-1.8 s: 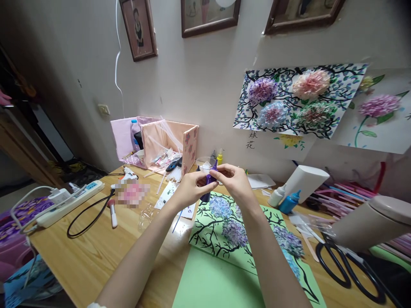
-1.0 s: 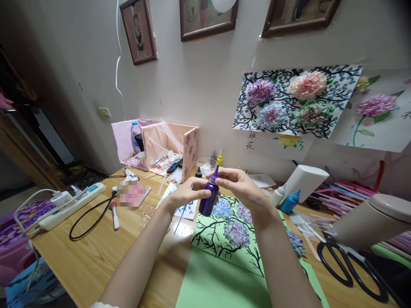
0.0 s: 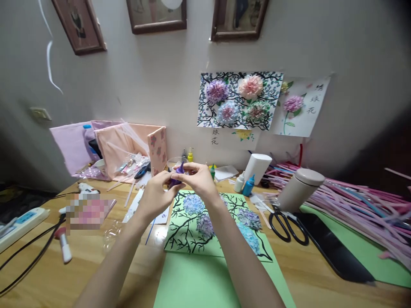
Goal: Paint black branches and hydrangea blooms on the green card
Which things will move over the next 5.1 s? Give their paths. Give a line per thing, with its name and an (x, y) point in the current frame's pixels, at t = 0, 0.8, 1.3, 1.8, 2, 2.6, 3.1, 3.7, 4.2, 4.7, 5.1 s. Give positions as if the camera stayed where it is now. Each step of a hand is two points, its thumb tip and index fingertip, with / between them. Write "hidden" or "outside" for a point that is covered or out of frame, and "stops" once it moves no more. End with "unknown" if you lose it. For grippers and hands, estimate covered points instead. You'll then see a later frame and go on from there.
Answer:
purple paint bottle: (177, 175) (202, 170) (225, 173) (218, 177) stops
white paint bottle: (240, 183) (240, 183) (240, 183) (240, 183) (240, 183) (240, 183) (240, 183) (240, 183) (239, 182) (241, 178) (212, 188)
clear plastic paint palette: (113, 234) (113, 234) (113, 234) (113, 234) (113, 234) (154, 210) (182, 194) (162, 195) (163, 196) (159, 194) (136, 200)
left hand: (182, 183)/(180, 183) (189, 185)/(190, 169) (171, 178)/(173, 180) (122, 173)/(128, 180) (119, 210)/(117, 218) unknown
right hand: (171, 175)/(173, 168) (200, 163)/(198, 156) (221, 165)/(222, 166) (221, 178)/(223, 170) (233, 182)/(233, 173) (252, 166)/(248, 164) (244, 173)/(244, 167) (242, 174)/(242, 168) (241, 177)/(242, 173) (241, 174)/(241, 170) (214, 188)/(217, 178)

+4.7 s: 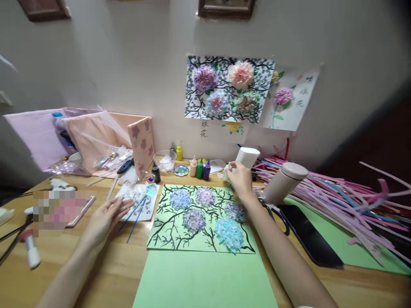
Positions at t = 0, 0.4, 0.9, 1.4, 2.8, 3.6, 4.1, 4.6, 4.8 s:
white paint bottle: (228, 173) (198, 184) (137, 222) (140, 219) (125, 199) (123, 200) (121, 207) stops
clear plastic paint palette: (142, 191) (114, 198) (95, 200) (102, 204) (102, 242) stops
left hand: (123, 202)/(125, 199) (94, 205)/(95, 203) (82, 206)/(83, 207) (80, 206)/(81, 208) (117, 213)/(121, 203) (119, 212)/(119, 204) (116, 212)/(125, 198) (120, 214)/(123, 206) (120, 214)/(123, 207)
right hand: (229, 169)/(229, 165) (198, 185)/(201, 174) (133, 221)/(132, 211) (132, 227)/(132, 222) (107, 208)/(110, 205) (107, 210)/(112, 201) (116, 214)/(115, 211) (115, 216)/(116, 216) (112, 217)/(116, 217)

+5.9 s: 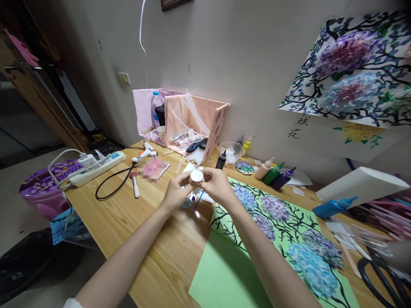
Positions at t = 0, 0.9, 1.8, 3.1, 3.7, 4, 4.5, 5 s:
white paint bottle: (196, 179) (193, 178) (195, 180) (215, 164) (236, 154) (346, 167) (318, 182) (330, 189)
left hand: (201, 184)/(201, 175) (193, 176)/(200, 165) (201, 183)/(201, 177) (163, 162)/(167, 161) (245, 162)/(238, 153) (359, 175)/(337, 167) (323, 189)/(313, 183) (329, 198)/(320, 191)
right hand: (199, 184)/(196, 182) (190, 189)/(187, 176) (195, 186)/(192, 181) (212, 162)/(212, 164) (248, 152)/(242, 154) outside unknown

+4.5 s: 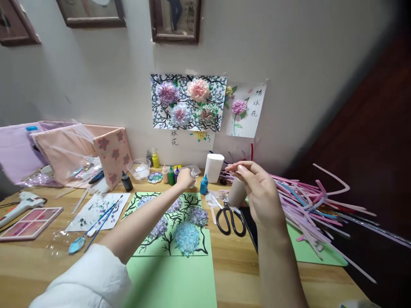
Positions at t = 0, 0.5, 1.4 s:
white paint bottle: (192, 175) (190, 179) (168, 190)
left hand: (196, 179)/(192, 176) (191, 185)/(189, 182) (66, 228)/(64, 232)
right hand: (239, 166)/(234, 166) (205, 184)/(206, 181) (105, 223)/(106, 226)

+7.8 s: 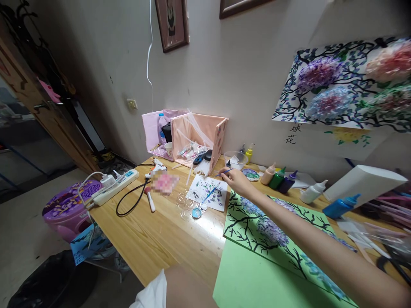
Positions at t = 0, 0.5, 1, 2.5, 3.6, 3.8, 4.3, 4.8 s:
clear plastic paint palette: (189, 208) (189, 208) (189, 208) (192, 210) (219, 205) (219, 206) (218, 210) (217, 211)
blue paintbrush: (226, 169) (225, 169) (227, 167) (273, 177) (285, 201) (284, 204) (271, 209) (268, 210)
right hand: (221, 174)/(218, 174) (222, 170)/(219, 171) (222, 171)/(220, 173) (257, 180)/(248, 180) (278, 200)/(264, 200) (278, 202)/(265, 205) (273, 208)/(268, 214) (272, 209)/(265, 214)

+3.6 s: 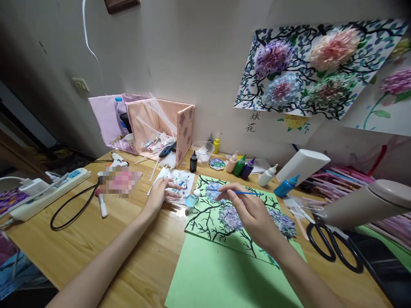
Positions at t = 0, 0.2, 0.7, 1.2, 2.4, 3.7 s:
clear plastic paint palette: (182, 200) (182, 201) (181, 206) (179, 208) stops
blue paintbrush: (235, 192) (234, 196) (222, 202) (220, 204) (216, 208) (217, 206)
right hand: (228, 192)/(217, 193) (228, 194)/(218, 198) (224, 201)/(220, 207) (223, 202)/(217, 208) (219, 205)/(214, 211) (218, 208)/(212, 211)

